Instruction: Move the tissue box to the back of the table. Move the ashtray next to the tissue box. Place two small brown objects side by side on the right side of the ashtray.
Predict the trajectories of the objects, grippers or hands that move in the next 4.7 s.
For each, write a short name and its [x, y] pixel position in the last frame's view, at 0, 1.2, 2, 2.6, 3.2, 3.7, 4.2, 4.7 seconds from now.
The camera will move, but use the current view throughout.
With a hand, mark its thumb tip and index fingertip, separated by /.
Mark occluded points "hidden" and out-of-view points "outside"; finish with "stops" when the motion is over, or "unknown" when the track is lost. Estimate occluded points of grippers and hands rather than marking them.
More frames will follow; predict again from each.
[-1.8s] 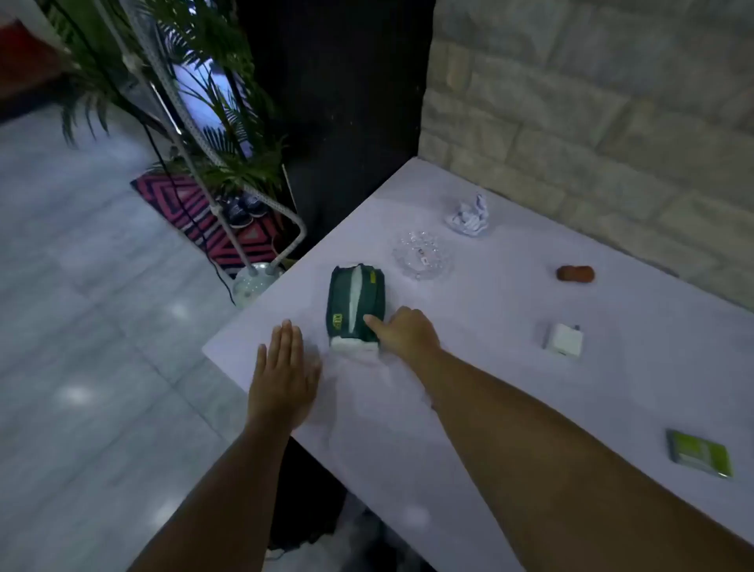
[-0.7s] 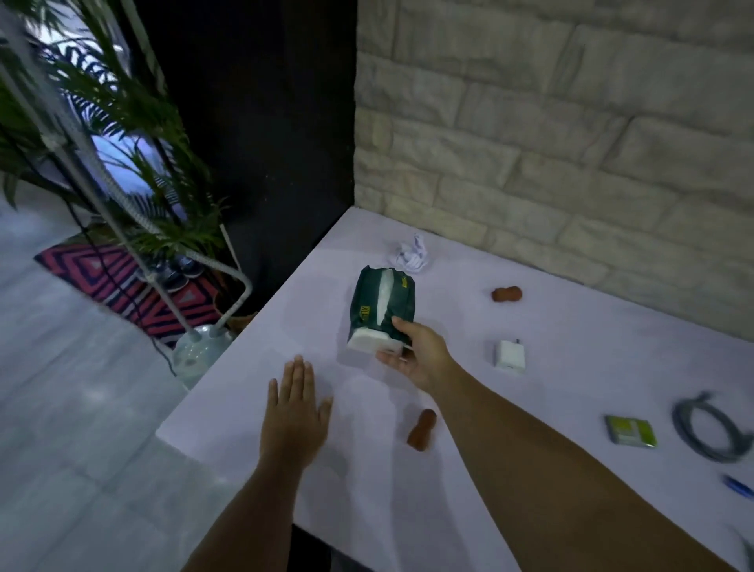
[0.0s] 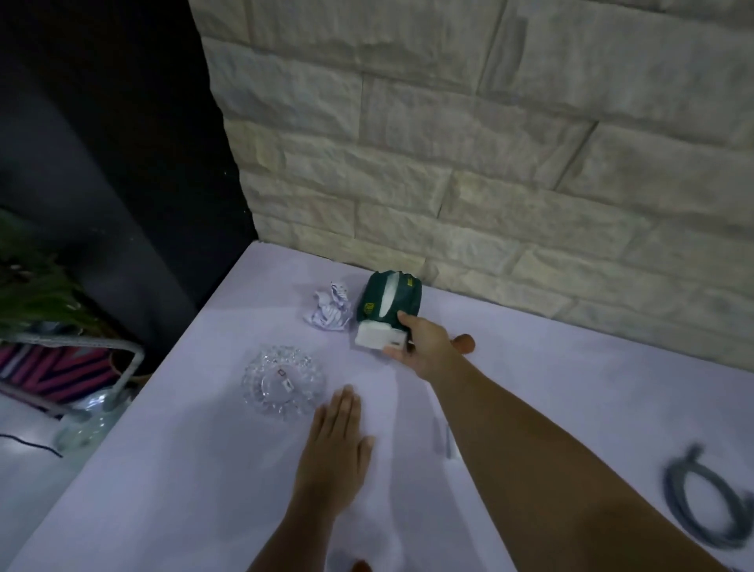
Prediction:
clear glass ashtray: [283, 380] [283, 380] [283, 380] [300, 358] [463, 333] [450, 336] stops
small brown figurine: [462, 344] [450, 351] hidden hidden [409, 430] [409, 430] [409, 430] [403, 426]
left hand: [368, 439]/[354, 406] [369, 436]/[354, 397] [344, 459]/[336, 416] [339, 463]/[330, 422] [364, 430]/[353, 393] [362, 431]/[352, 392] [357, 458]/[351, 434] outside
right hand: [393, 317]/[392, 325] [459, 361]/[446, 342] [359, 406]/[367, 393] [332, 357]/[340, 358] [491, 337]/[500, 342] [476, 346]/[483, 349] [424, 401]/[435, 378] [405, 450]/[404, 422]

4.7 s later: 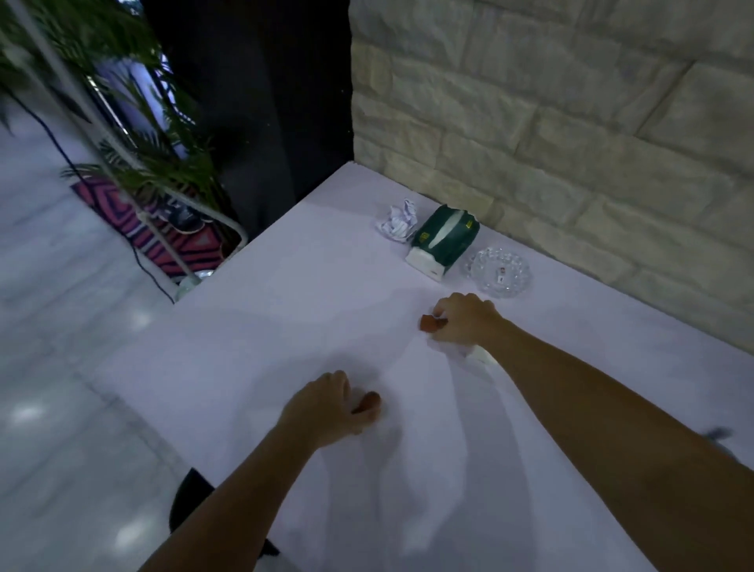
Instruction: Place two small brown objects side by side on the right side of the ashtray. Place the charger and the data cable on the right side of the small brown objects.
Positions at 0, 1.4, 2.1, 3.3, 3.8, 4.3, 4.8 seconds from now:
small brown figurine: [434, 322] [620, 363] [583, 296] [578, 303] stops
small brown figurine: [366, 405] [551, 335] [566, 275] [560, 292] stops
white charger: [479, 356] [479, 356] [479, 356] [479, 356] [489, 350] [498, 355] [627, 345]
coiled gray data cable: [719, 439] [719, 439] [719, 439] [719, 439] [706, 465] [711, 480] [729, 399]
left hand: [382, 406]/[343, 403] [586, 330]/[587, 340] [576, 287]/[580, 269] [528, 324]/[542, 301] [491, 377]/[498, 333] [502, 374]/[506, 342] [625, 363]/[638, 331]
right hand: [430, 334]/[435, 319] [618, 371]/[621, 351] [588, 309]/[589, 285] [623, 368]/[645, 341] [732, 468]/outside [742, 529]/[740, 540] outside

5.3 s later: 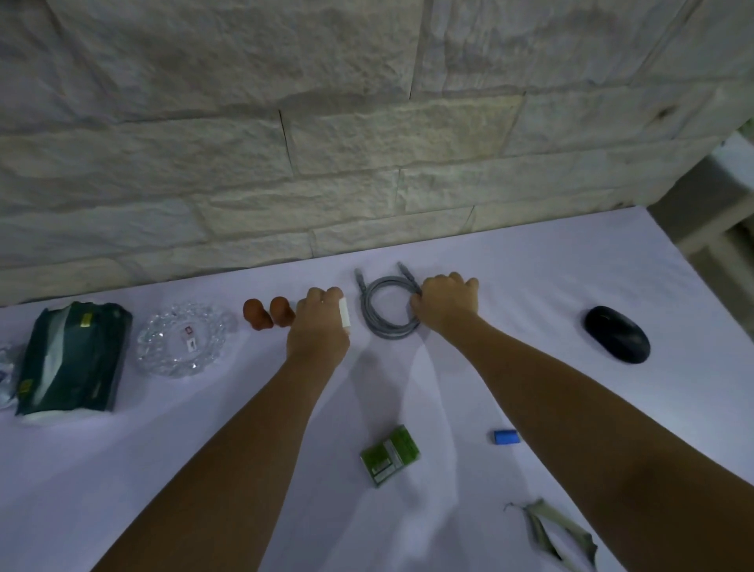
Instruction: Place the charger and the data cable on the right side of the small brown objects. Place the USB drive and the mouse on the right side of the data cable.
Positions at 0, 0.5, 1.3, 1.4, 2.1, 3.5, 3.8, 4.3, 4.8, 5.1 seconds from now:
blue USB drive: [505, 436] [505, 436] [505, 436] [511, 435] [502, 417] hidden [449, 288] [456, 284] [465, 299] [465, 299]
black computer mouse: [616, 334] [616, 334] [608, 327] [610, 330] [612, 331] [498, 289] [494, 285] stops
left hand: [341, 330]/[339, 295] [352, 339]/[350, 301] [520, 442]/[508, 412] [528, 443]/[512, 412] [508, 419]/[499, 415] [462, 306]/[447, 290] [460, 294]/[443, 284] [469, 291]/[447, 273] [549, 424]/[525, 389] outside/[598, 494]
right hand: [419, 291]/[431, 297] [443, 292]/[464, 304] [607, 338]/[633, 313] [609, 349]/[640, 320] [615, 351]/[633, 342] [487, 298]/[516, 290] [483, 293]/[511, 285] [492, 308]/[528, 288] [641, 416]/[663, 387] [677, 531]/[701, 459]

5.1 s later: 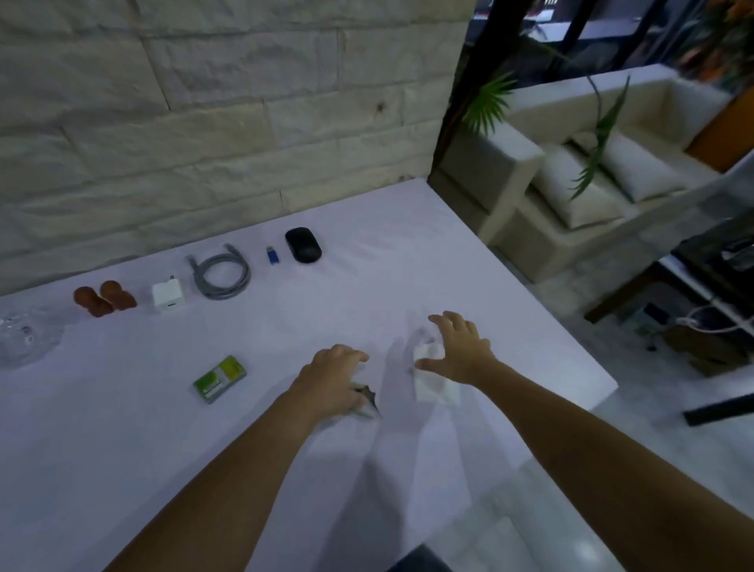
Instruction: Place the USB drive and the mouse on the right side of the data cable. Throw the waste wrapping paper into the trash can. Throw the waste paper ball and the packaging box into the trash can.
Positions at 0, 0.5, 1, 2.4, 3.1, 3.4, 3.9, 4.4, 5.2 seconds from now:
torn greenish wrapper: [365, 400] [365, 404] [278, 386] outside outside hidden hidden hidden hidden
white wrapping paper: [434, 375] [425, 367] [325, 348] outside outside outside stops
left hand: [369, 402]/[365, 355] [343, 400]/[357, 393] [261, 401]/[262, 392] outside outside outside outside outside [19, 529]/[30, 516]
right hand: [414, 362]/[432, 317] [435, 382]/[425, 352] [342, 352]/[333, 345] outside outside outside outside outside [227, 396]/[214, 368]

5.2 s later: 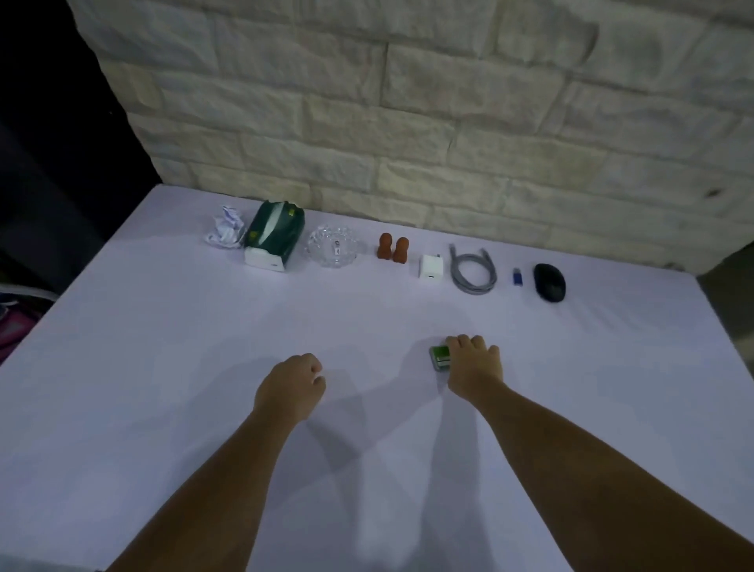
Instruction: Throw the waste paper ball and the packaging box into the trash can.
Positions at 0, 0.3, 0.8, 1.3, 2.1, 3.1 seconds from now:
crumpled paper ball: [225, 228] [225, 228] [225, 228] [233, 235] [159, 427] outside
small green packaging box: [442, 356] [408, 340] [276, 292] [265, 280] [228, 423] outside
left hand: [317, 377]/[319, 372] [273, 342]/[270, 327] [226, 259]/[222, 215] [236, 251]/[235, 225] [176, 448]/[150, 411] outside
right hand: [454, 373]/[451, 344] [415, 357]/[417, 334] [276, 308]/[288, 285] [262, 294]/[278, 273] [230, 449]/[237, 411] outside

